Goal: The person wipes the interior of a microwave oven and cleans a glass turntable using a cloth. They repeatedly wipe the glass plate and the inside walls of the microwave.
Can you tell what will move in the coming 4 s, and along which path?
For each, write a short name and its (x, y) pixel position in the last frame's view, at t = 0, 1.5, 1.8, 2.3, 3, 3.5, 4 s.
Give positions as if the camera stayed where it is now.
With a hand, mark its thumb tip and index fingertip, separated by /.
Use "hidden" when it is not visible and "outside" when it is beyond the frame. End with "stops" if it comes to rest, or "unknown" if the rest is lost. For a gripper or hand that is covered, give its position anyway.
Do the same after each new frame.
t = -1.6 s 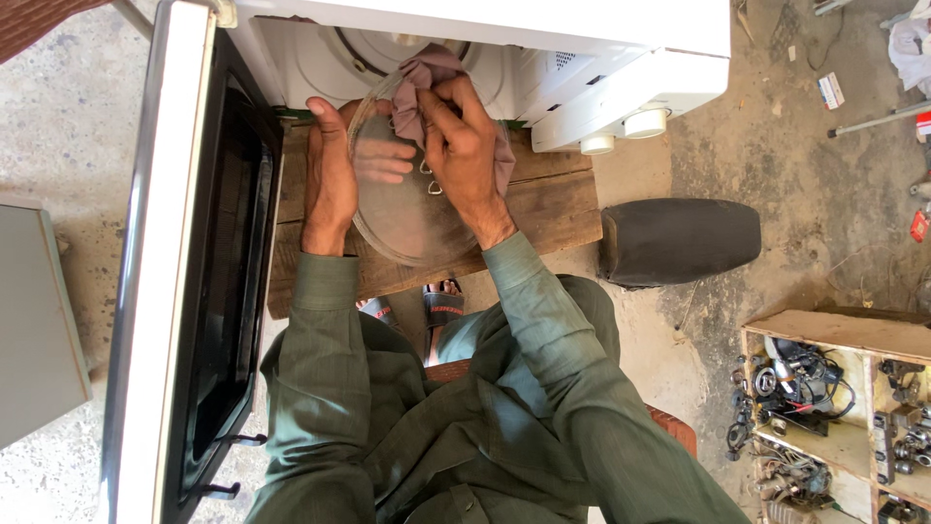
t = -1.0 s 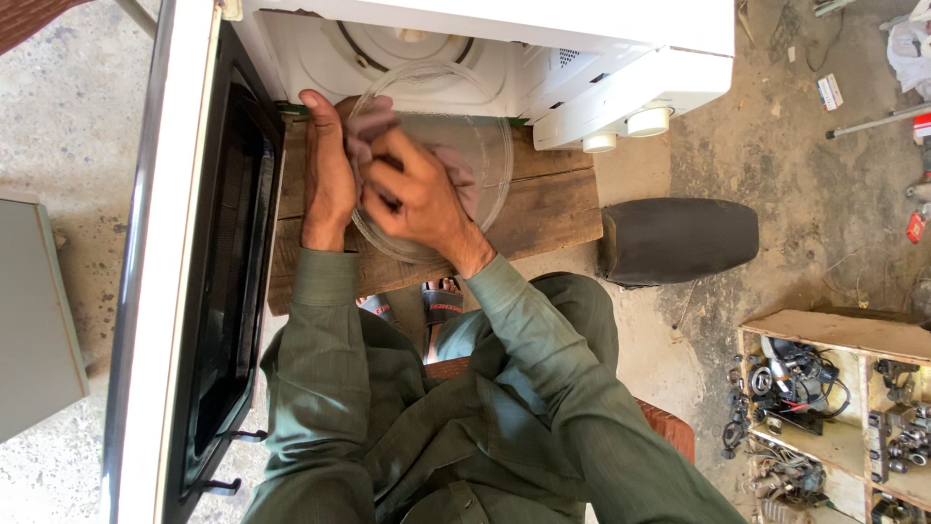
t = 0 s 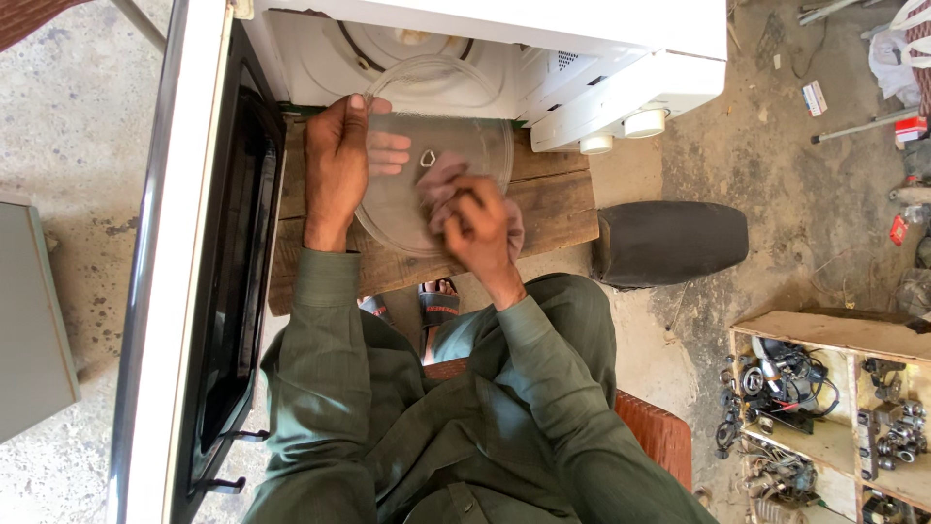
pink cloth: (465, 201) (409, 136) (425, 171) (446, 204) (433, 181) (427, 114) (474, 102)
left hand: (354, 93)/(388, 110) (317, 96)/(360, 79) (328, 89)/(374, 107) (346, 92)/(381, 105) (340, 90)/(381, 108) (344, 92)/(363, 136) (362, 96)/(386, 107)
right hand: (450, 210)/(453, 208) (365, 143)/(360, 135) (369, 198)/(367, 188) (422, 226)/(424, 220) (409, 202)/(411, 179) (358, 103)/(361, 62) (431, 59)/(443, 46)

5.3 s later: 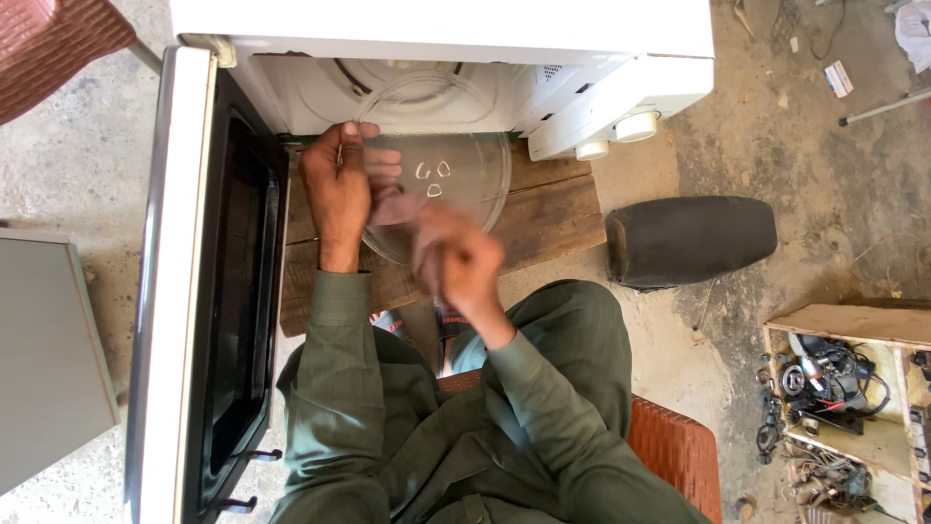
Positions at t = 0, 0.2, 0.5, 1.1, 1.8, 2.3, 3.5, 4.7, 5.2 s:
round glass turntable plate: (432, 172) (429, 171) (429, 172) (428, 174) (431, 174) (439, 186) (446, 185) (460, 213) (466, 192)
pink cloth: (431, 236) (466, 169) (461, 205) (449, 123) (415, 108) (405, 118) (430, 135) (507, 176) (520, 227)
left hand: (349, 121)/(378, 131) (348, 121)/(377, 130) (344, 120)/(375, 131) (347, 123)/(375, 136) (349, 124)/(375, 134) (363, 135)/(389, 150) (415, 177)/(412, 172) (443, 204)/(443, 190) (427, 187)/(426, 173)
right hand: (457, 229)/(444, 210) (484, 169)/(498, 129) (441, 237)/(471, 178) (423, 131)/(449, 87) (354, 80)/(382, 84) (343, 107)/(383, 117) (354, 113)/(412, 125) (506, 145)/(517, 139) (569, 191)/(537, 190)

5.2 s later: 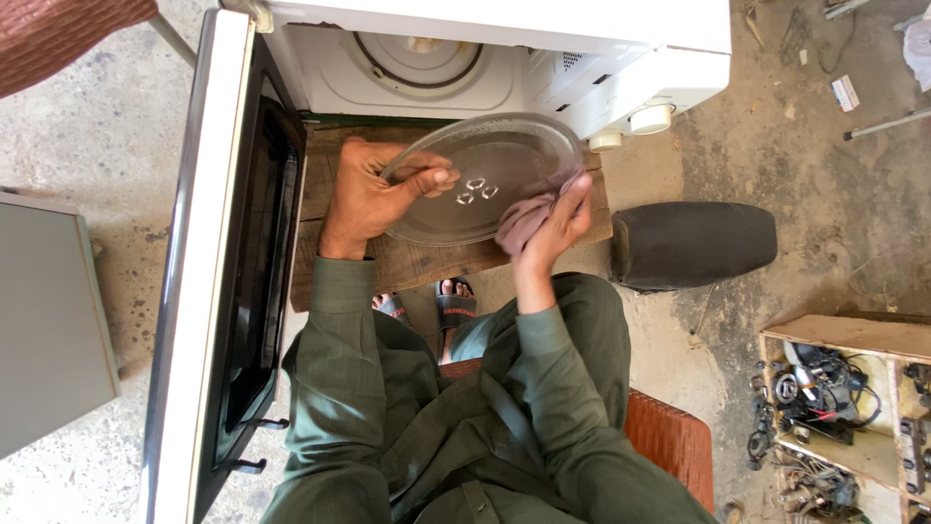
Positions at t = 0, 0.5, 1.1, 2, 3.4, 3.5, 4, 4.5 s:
round glass turntable plate: (480, 180) (461, 181) (449, 165) (449, 159) (440, 163) (443, 161) (448, 158) (449, 166)
pink cloth: (531, 218) (507, 232) (503, 172) (394, 154) (444, 117) (453, 117) (495, 177) (518, 217)
left hand: (444, 172)/(443, 159) (425, 160)/(434, 154) (383, 124)/(414, 145) (350, 110)/(396, 134) (386, 118)/(412, 141) (382, 114)/(410, 134) (380, 110)/(407, 131) (367, 109)/(400, 133)
right hand: (582, 185)/(550, 183) (542, 191)/(524, 194) (463, 183)/(519, 149) (371, 196)/(367, 150) (414, 134)/(440, 87) (422, 128)/(451, 85) (481, 174)/(518, 150) (530, 170)/(509, 195)

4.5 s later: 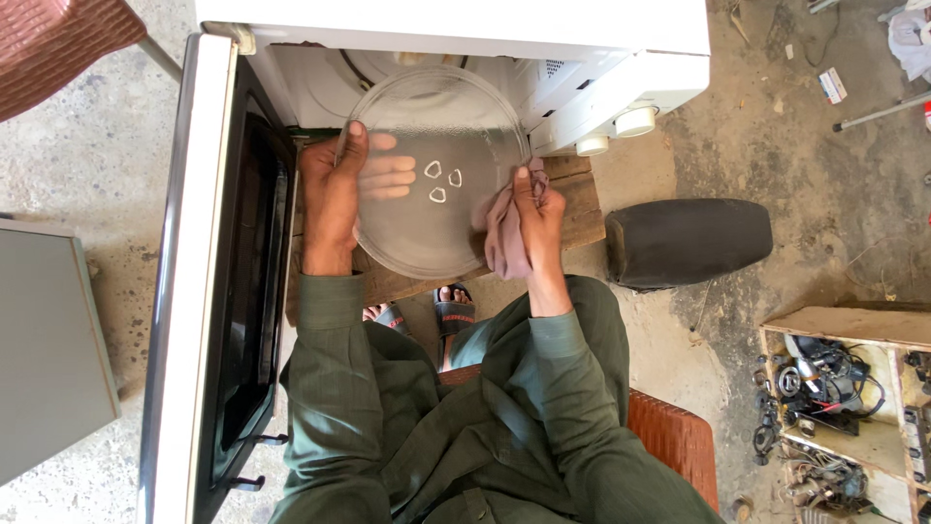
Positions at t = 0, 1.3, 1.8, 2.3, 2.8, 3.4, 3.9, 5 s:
round glass turntable plate: (439, 173) (467, 212) (444, 228) (406, 215) (410, 228) (401, 199) (410, 200) (371, 238)
pink cloth: (511, 221) (511, 245) (495, 158) (493, 165) (419, 174) (346, 291) (395, 158) (450, 189)
left hand: (355, 121)/(390, 143) (430, 146)/(435, 202) (465, 196)/(472, 234) (450, 227)/(458, 244) (458, 215)/(474, 231) (483, 181)/(478, 217) (429, 184)/(460, 184) (438, 198)/(464, 208)
right hand: (521, 175)/(500, 200) (513, 285)/(543, 231) (523, 116)/(499, 110) (504, 113)/(483, 149) (392, 182)/(399, 130) (342, 333)/(319, 279) (374, 165)/(403, 93) (437, 213)/(446, 166)

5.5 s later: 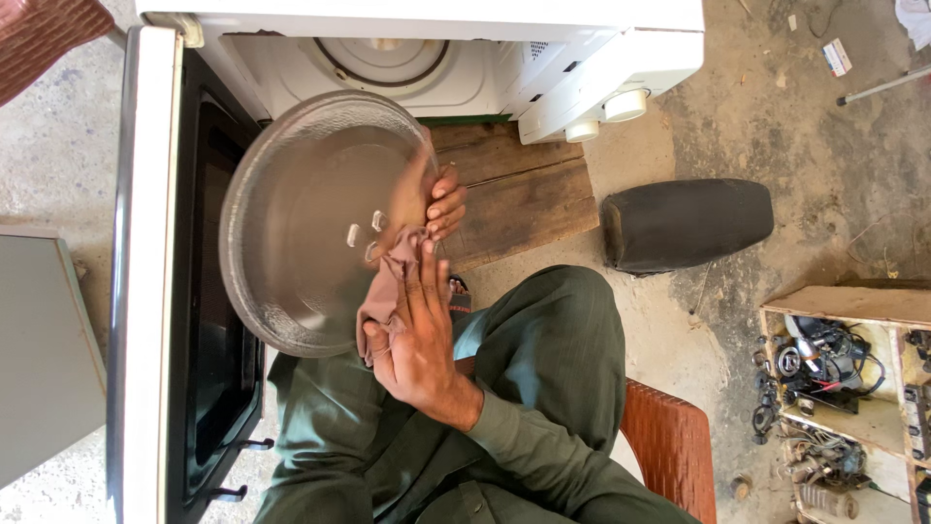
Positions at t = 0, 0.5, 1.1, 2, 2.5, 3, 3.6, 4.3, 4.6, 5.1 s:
round glass turntable plate: (330, 224) (361, 222) (425, 234) (431, 192) (420, 146) (429, 166) (434, 185) (427, 182) (427, 184) (418, 146)
pink cloth: (390, 288) (420, 162) (477, 153) (520, 191) (502, 180) (509, 149) (429, 129) (396, 120) (406, 118) (464, 119)
left hand: (432, 193)/(457, 199) (429, 205)/(447, 203) (446, 146)/(465, 140) (327, 111)/(347, 142) (374, 146)/(364, 136) (393, 162)/(391, 156) (415, 186)/(402, 172) (410, 183)/(389, 149) (405, 177)/(402, 164) (367, 139)/(371, 142)
right hand: (372, 320)/(398, 262) (415, 186)/(425, 121) (473, 110)/(473, 115) (501, 159)/(494, 153) (503, 134)/(493, 142) (485, 162)/(542, 108) (400, 87)/(420, 76) (300, 150)/(368, 146) (351, 72)/(391, 115) (442, 55)/(464, 46)

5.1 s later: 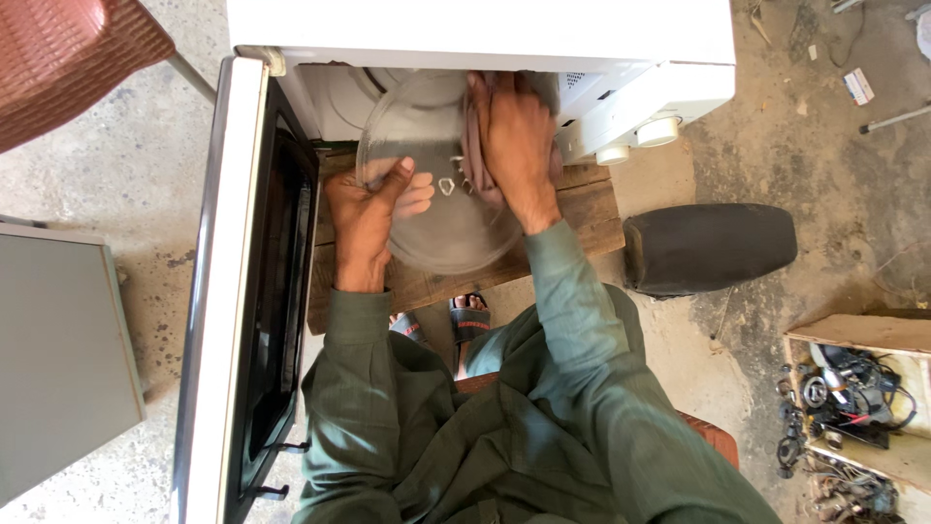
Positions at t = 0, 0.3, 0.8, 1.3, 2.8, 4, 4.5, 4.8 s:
round glass turntable plate: (454, 169) (446, 165) (446, 155) (442, 156) (454, 168) (444, 144) (441, 130) (434, 126)
pink cloth: (495, 143) (473, 170) (485, 206) (493, 150) (534, 192) (510, 192) (475, 226) (467, 282)
left hand: (407, 162)/(410, 164) (403, 160)/(405, 163) (400, 156)/(405, 157) (397, 156)/(402, 157) (391, 147)/(408, 152) (379, 147)/(406, 150) (386, 155)/(410, 147) (376, 155)/(402, 145)
right hand: (476, 85)/(496, 76) (438, 158)/(471, 107) (449, 216)/(476, 164) (470, 97)/(485, 75) (541, 144)/(529, 141) (528, 133)/(517, 127) (498, 176)/(505, 162) (447, 237)/(443, 233)

